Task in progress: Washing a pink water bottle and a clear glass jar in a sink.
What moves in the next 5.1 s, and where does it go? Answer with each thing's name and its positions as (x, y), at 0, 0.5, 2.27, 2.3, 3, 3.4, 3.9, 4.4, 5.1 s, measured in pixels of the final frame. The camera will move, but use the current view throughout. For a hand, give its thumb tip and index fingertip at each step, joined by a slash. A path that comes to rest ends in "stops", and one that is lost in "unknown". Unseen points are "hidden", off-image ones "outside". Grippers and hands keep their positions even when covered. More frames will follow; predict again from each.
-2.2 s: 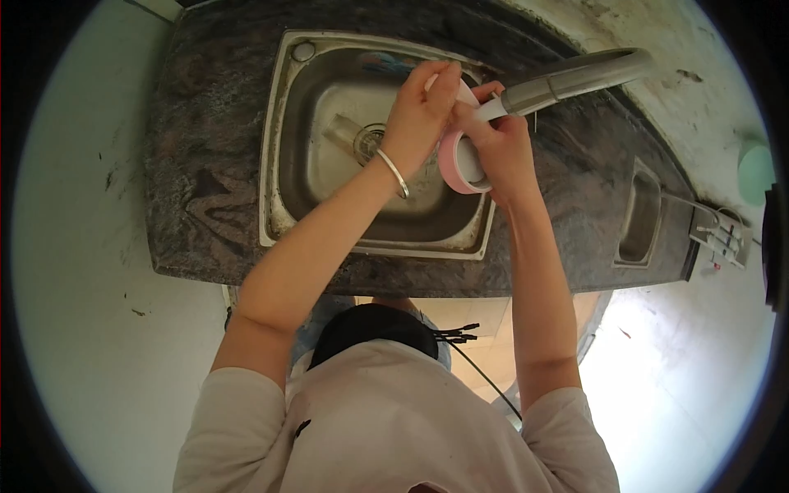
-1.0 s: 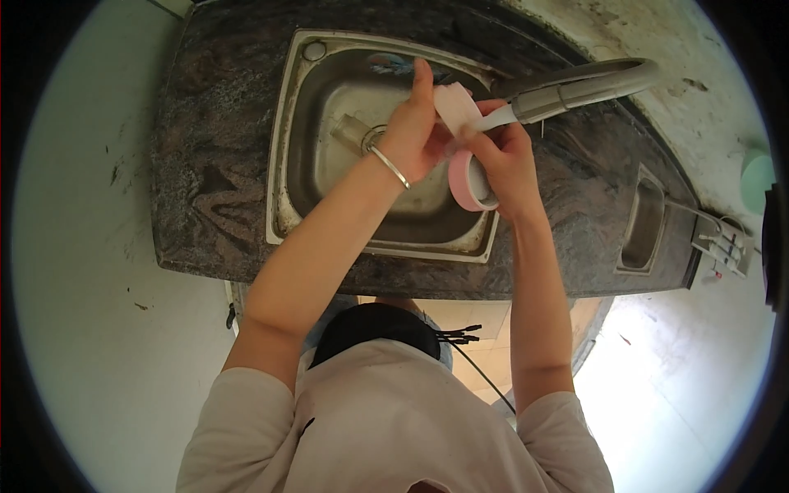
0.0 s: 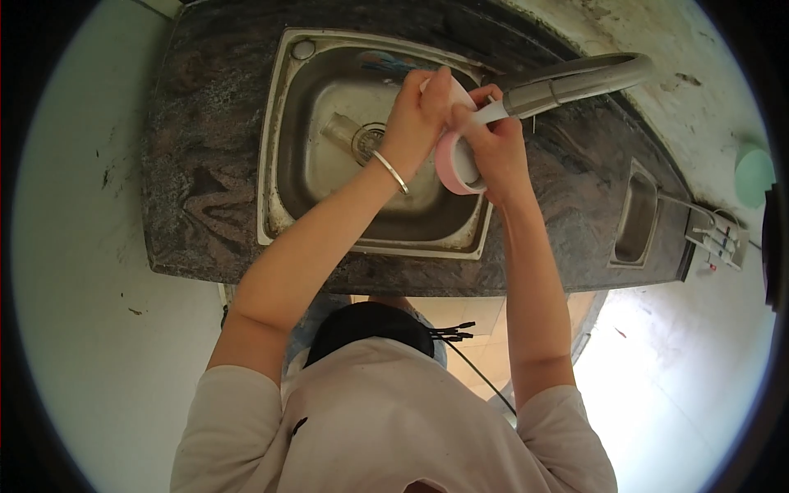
pale pink strainer insert: (451, 97) (449, 104) (448, 104) (449, 105) (436, 108) (426, 92) (460, 119) (470, 141) (438, 137)
pink bottle lid with metal handle: (461, 164) (463, 177) (458, 171) (456, 174) (463, 135) (448, 117) (461, 174) (460, 190) (471, 160)
left hand: (442, 72)/(449, 81) (429, 57)/(465, 89) (435, 70)/(466, 93) (433, 67)/(467, 94) (410, 81)/(451, 89) (397, 71)/(431, 71) (450, 99)/(446, 101) (357, 125)/(332, 135) (465, 162)/(431, 94)
right hand: (456, 112)/(458, 106) (454, 121)/(459, 114) (449, 122)/(455, 105) (448, 123)/(455, 107) (492, 93)/(479, 85) (433, 98)/(446, 96) (456, 123)/(457, 123) (448, 156)/(491, 123) (474, 152)/(471, 133)

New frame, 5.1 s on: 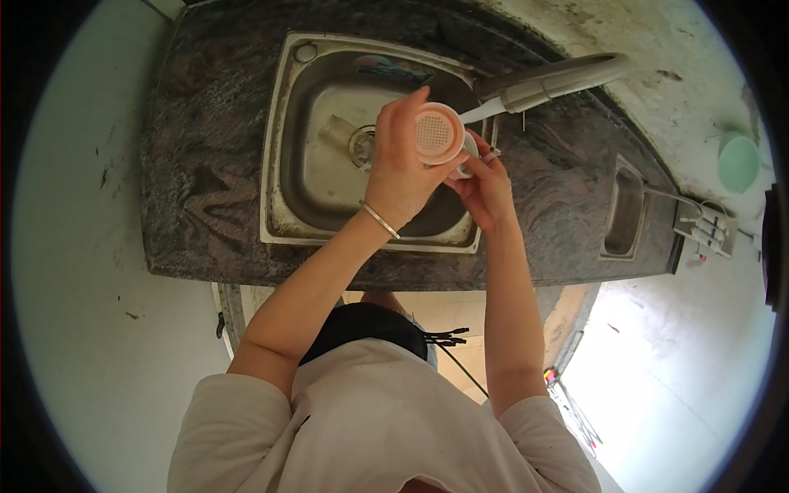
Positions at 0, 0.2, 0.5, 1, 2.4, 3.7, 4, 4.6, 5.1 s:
pale pink strainer insert: (435, 133) (428, 130) (433, 129) (444, 118) (453, 101) (455, 104) (449, 102) (442, 100) (446, 107)
pink bottle lid with metal handle: (464, 157) (473, 179) (447, 209) (475, 181) (464, 183) (477, 179) (461, 191) (464, 202) (458, 204)
left hand: (460, 157)/(429, 93) (447, 151)/(420, 94) (440, 151)/(432, 98) (451, 145)/(446, 93) (460, 135)/(461, 73) (451, 125)/(462, 76) (447, 125)/(456, 74) (436, 124)/(451, 74) (444, 131)/(459, 86)
right hand: (467, 148)/(463, 132) (486, 149)/(478, 138) (429, 172)/(442, 113) (478, 160)/(460, 120) (454, 152)/(458, 130) (478, 154)/(470, 103) (446, 163)/(445, 97) (455, 174)/(448, 116) (438, 174)/(440, 119)

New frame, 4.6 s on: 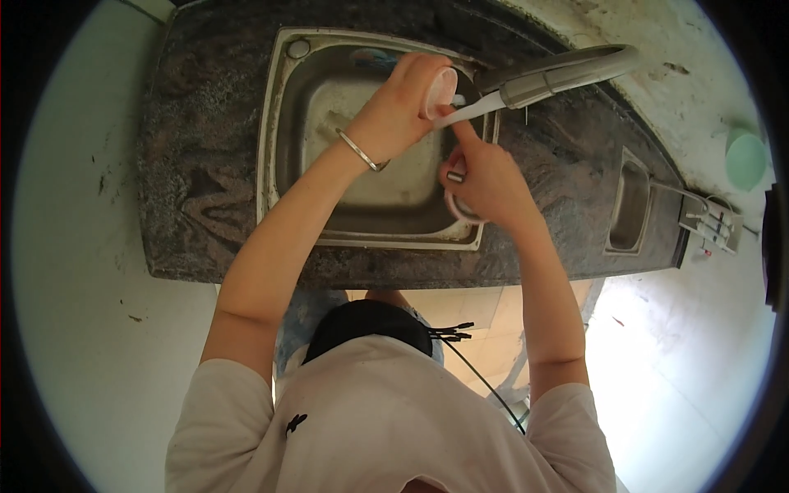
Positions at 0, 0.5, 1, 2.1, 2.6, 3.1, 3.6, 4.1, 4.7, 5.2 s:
pale pink strainer insert: (439, 94) (443, 100) (439, 110) (440, 89) (453, 93) (445, 90) (446, 92) (436, 103) (429, 112) (410, 92)
pink bottle lid with metal handle: (464, 200) (457, 202) (467, 204) (482, 187) (452, 182) (461, 175) (463, 164) (477, 144) (460, 152) (428, 121)
left hand: (434, 119)/(448, 66) (441, 126)/(456, 78) (436, 133)/(452, 86) (452, 109)/(449, 63) (449, 111)/(450, 65) (454, 103)/(438, 59) (450, 103)/(446, 56) (436, 122)/(440, 68) (442, 133)/(436, 117) (424, 94)/(401, 76)
right hand: (454, 170)/(445, 110) (436, 171)/(437, 113) (454, 179)/(450, 131) (462, 180)/(472, 133) (435, 168)/(444, 121) (437, 159)/(445, 119) (452, 150)/(465, 121) (473, 146)/(464, 104) (458, 144)/(452, 105) (424, 123)/(445, 94)

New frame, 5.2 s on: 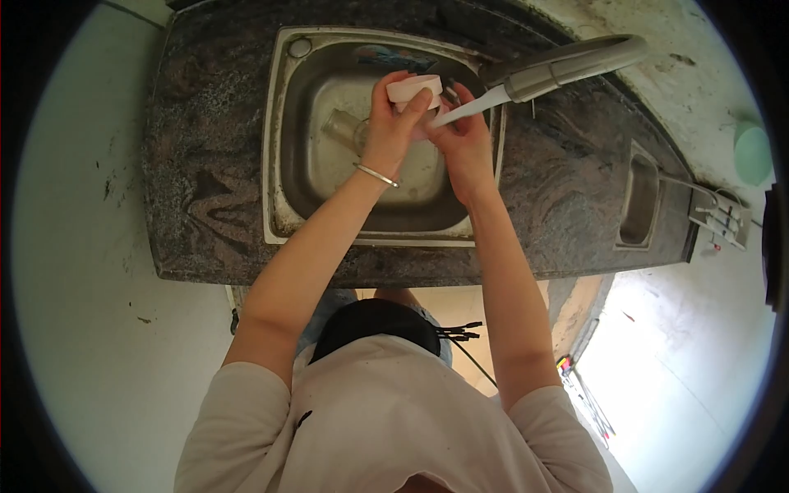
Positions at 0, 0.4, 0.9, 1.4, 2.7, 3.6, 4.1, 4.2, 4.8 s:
pale pink strainer insert: (414, 91) (428, 101) (433, 104) (436, 103) (464, 100) (468, 101) (473, 102) (464, 101) (470, 98)
pink bottle lid with metal handle: (434, 120) (450, 113) (453, 122) (452, 119) (468, 124) (474, 125) (479, 126) (468, 126) (486, 116)
left hand: (428, 93)/(405, 75) (432, 110)/(420, 89) (448, 127)/(441, 92) (426, 106)/(433, 91) (440, 103)/(449, 104) (450, 103)/(456, 104) (454, 104)/(461, 100) (461, 96)/(470, 97) (447, 121)/(456, 109)
right hand: (430, 122)/(450, 92) (439, 121)/(462, 100) (491, 106)/(442, 107) (428, 118)/(455, 91) (446, 135)/(486, 98) (449, 136)/(487, 99) (451, 137)/(491, 97) (458, 135)/(489, 99) (458, 126)/(484, 89)

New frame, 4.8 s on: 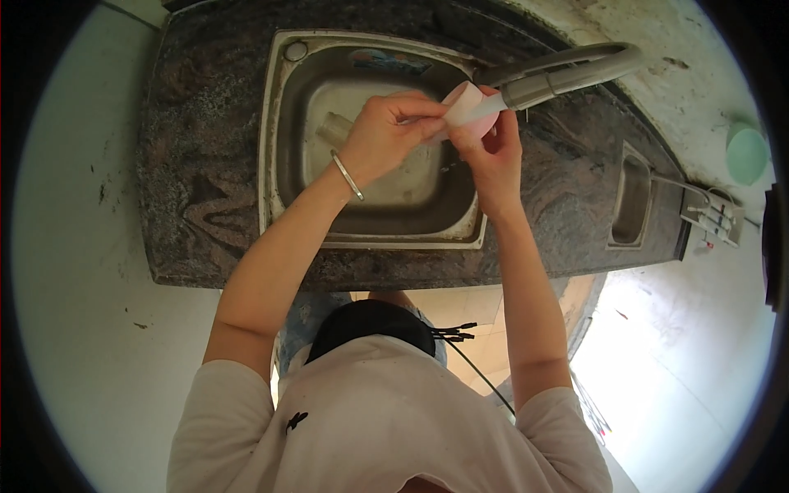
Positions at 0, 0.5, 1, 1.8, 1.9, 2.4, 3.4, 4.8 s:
pale pink strainer insert: (464, 102) (461, 104) (463, 102) (473, 101) (471, 99) (469, 98) (444, 108) (452, 105)
pink bottle lid with metal handle: (480, 121) (475, 123) (477, 121) (485, 119) (483, 119) (484, 117) (452, 126) (465, 131)
left hand: (441, 126)/(449, 114) (442, 116)/(449, 107) (445, 115)/(451, 102) (450, 111)/(455, 102) (448, 115)/(456, 103) (446, 116)/(455, 107) (449, 89)/(461, 106) (449, 119)/(451, 113)
right hand: (452, 131)/(478, 94) (446, 134)/(473, 97) (446, 133)/(472, 98) (462, 124)/(493, 92) (468, 120)/(484, 90) (469, 118)/(481, 90) (434, 141)/(464, 93) (435, 143)/(472, 99)

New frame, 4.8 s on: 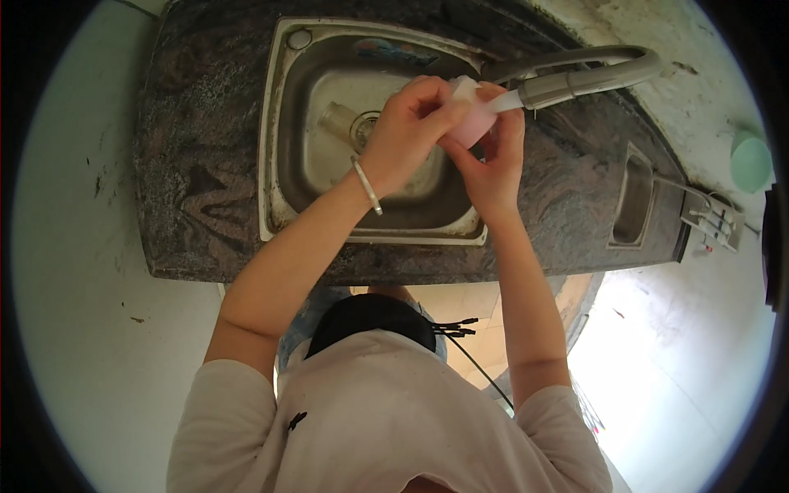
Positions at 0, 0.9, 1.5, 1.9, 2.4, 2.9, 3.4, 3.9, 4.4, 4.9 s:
pink bottle lid with metal handle: (473, 124) (489, 118) (484, 118) (472, 121) (468, 118) (484, 127) (475, 121) (471, 124) (469, 123) (480, 121)
left hand: (458, 111)/(459, 105) (453, 121)/(460, 108) (462, 100)/(455, 113) (463, 88)/(456, 100) (456, 65)/(463, 87) (451, 136)/(456, 113) (455, 98)/(448, 108) (459, 110)/(464, 115) (455, 107)/(460, 109) (462, 100)/(464, 105)
right hand: (442, 136)/(482, 92) (457, 130)/(483, 79) (453, 130)/(483, 84) (448, 132)/(481, 90) (445, 131)/(471, 83) (470, 132)/(481, 91) (442, 130)/(489, 87) (447, 135)/(484, 91) (445, 135)/(486, 93) (452, 131)/(490, 95)

